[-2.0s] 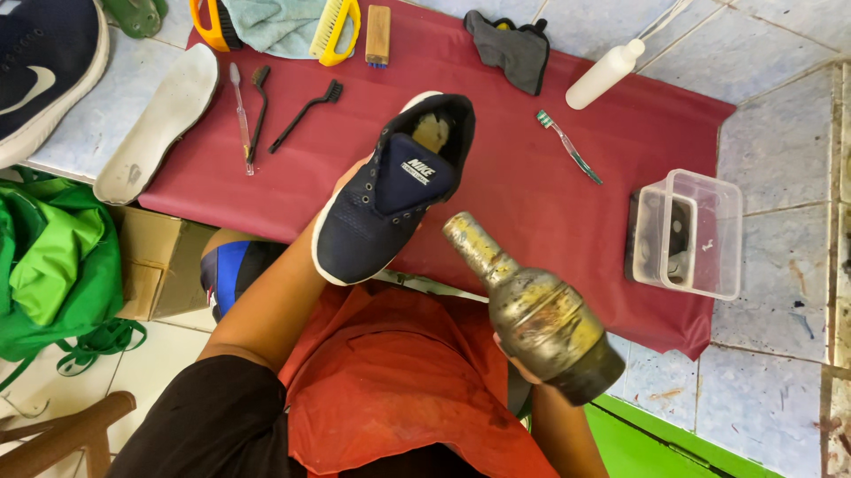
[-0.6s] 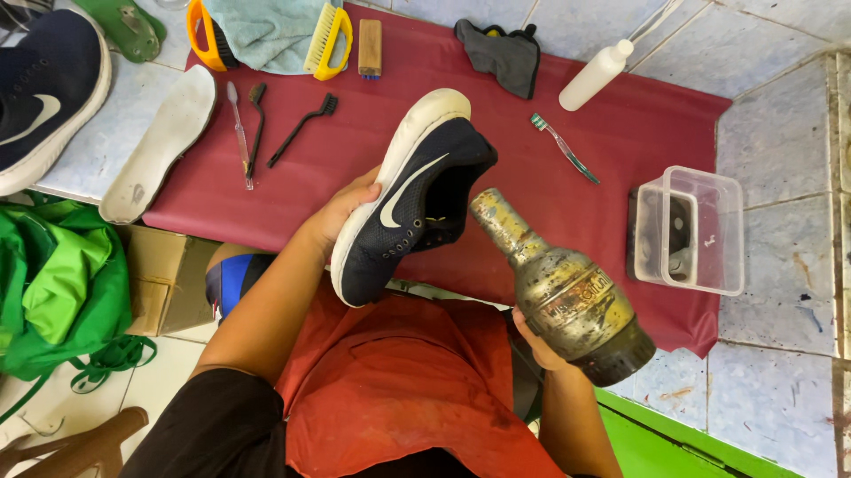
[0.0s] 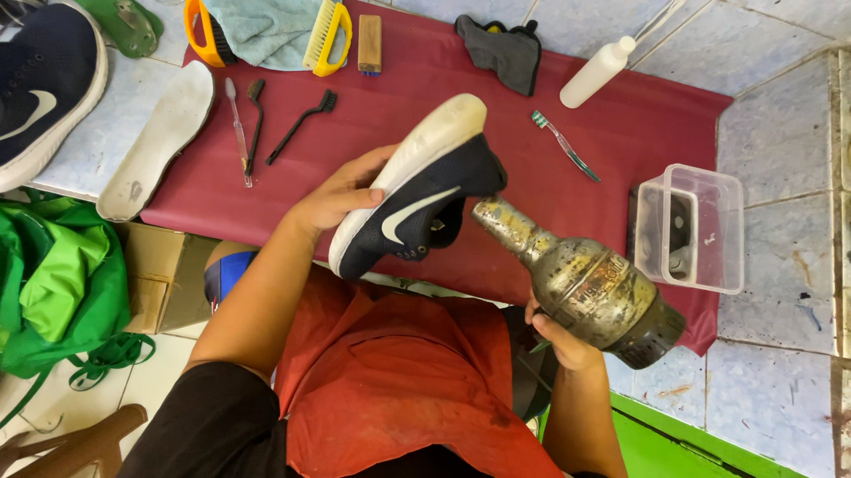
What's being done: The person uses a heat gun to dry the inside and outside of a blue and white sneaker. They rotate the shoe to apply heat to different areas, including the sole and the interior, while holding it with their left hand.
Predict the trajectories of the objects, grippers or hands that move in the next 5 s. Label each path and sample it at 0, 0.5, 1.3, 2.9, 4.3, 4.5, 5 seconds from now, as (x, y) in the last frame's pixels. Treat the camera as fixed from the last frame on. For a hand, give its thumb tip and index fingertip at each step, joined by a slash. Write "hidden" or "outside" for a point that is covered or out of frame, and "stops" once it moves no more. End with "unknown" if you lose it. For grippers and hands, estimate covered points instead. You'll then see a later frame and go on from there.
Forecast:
navy and white Nike sneaker: (416, 190) (427, 191) (426, 189) (394, 160) (396, 140) (405, 148) (413, 159)
worn metallic heat gun: (585, 287) (578, 291) (571, 294) (572, 320) (567, 307) stops
left hand: (386, 203)/(414, 152) (388, 211)/(417, 149) (381, 207)/(417, 148) (414, 153)/(440, 154) (425, 194)/(394, 145) (429, 200)/(409, 160) (405, 144)/(387, 147)
right hand: (536, 329)/(545, 292) (532, 335)/(536, 301) (525, 337)/(526, 310) (582, 303)/(549, 300) (578, 322)/(568, 318) (574, 302)/(559, 295) (584, 304)/(559, 286)

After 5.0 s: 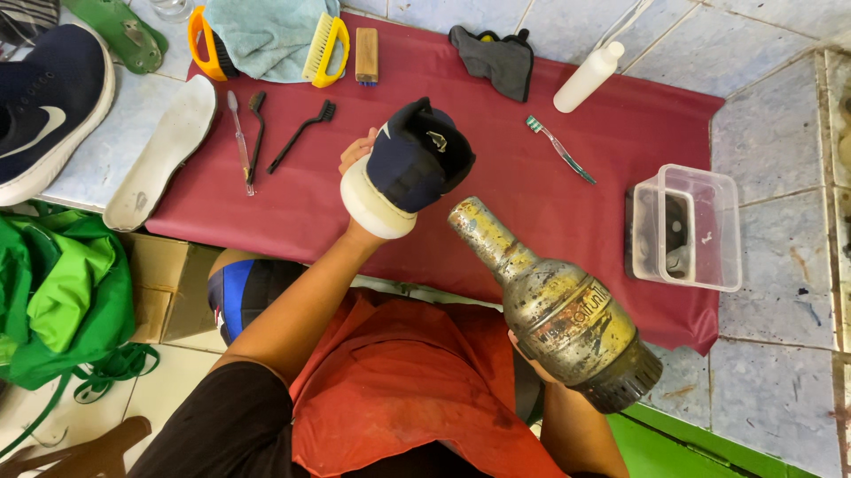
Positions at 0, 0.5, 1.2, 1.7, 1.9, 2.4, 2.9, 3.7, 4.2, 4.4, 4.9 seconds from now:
navy and white Nike sneaker: (406, 166) (409, 179) (418, 188) (389, 134) (393, 142) (404, 209) (397, 209) (392, 203) stops
worn metallic heat gun: (564, 312) (583, 303) (581, 308) (627, 261) (563, 230) (537, 226) (540, 219) stops
left hand: (398, 151)/(380, 155) (417, 147)/(379, 120) (416, 170)/(389, 163) (367, 156)/(388, 130) (352, 146)/(397, 135) (400, 193)/(411, 207) (401, 189)/(414, 188) (431, 159)/(427, 147) (420, 166)/(409, 155) (424, 159)/(413, 151) (404, 184)/(413, 177)
right hand: (578, 305)/(553, 287) (598, 304)/(565, 284) (558, 343)/(550, 300) (570, 293)/(569, 282) (549, 269)/(585, 252) (523, 261)/(561, 244) (452, 174)/(473, 144) (449, 164)/(457, 160) stops

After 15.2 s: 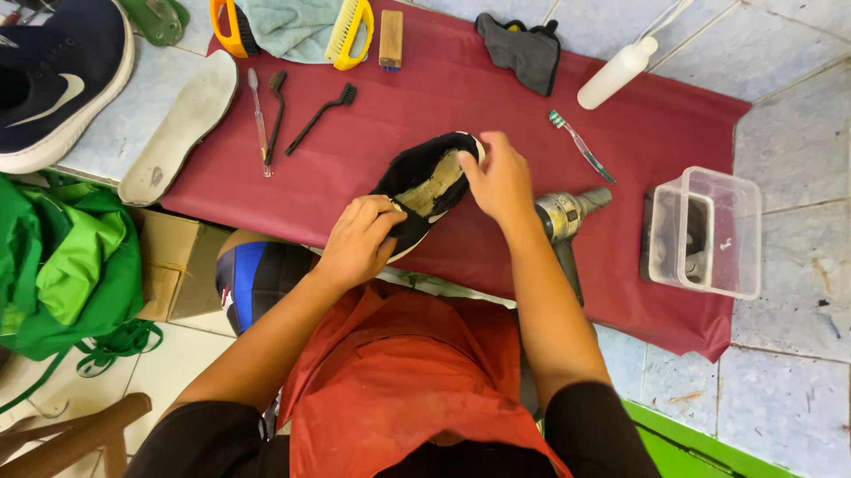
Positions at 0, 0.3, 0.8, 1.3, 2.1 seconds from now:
navy and white Nike sneaker: (419, 193) (417, 189) (417, 196) (408, 218) (426, 182)
worn metallic heat gun: (561, 218) (561, 218) (554, 222) (553, 221) (551, 234)
left hand: (395, 239)/(406, 225) (395, 235)/(401, 221) (404, 236)/(376, 201) (352, 204)/(337, 181) (357, 123)/(363, 112)
right hand: (467, 162)/(486, 147) (581, 230)/(585, 228) (544, 258)/(573, 252) (547, 260)/(574, 256) (468, 266)/(497, 253)

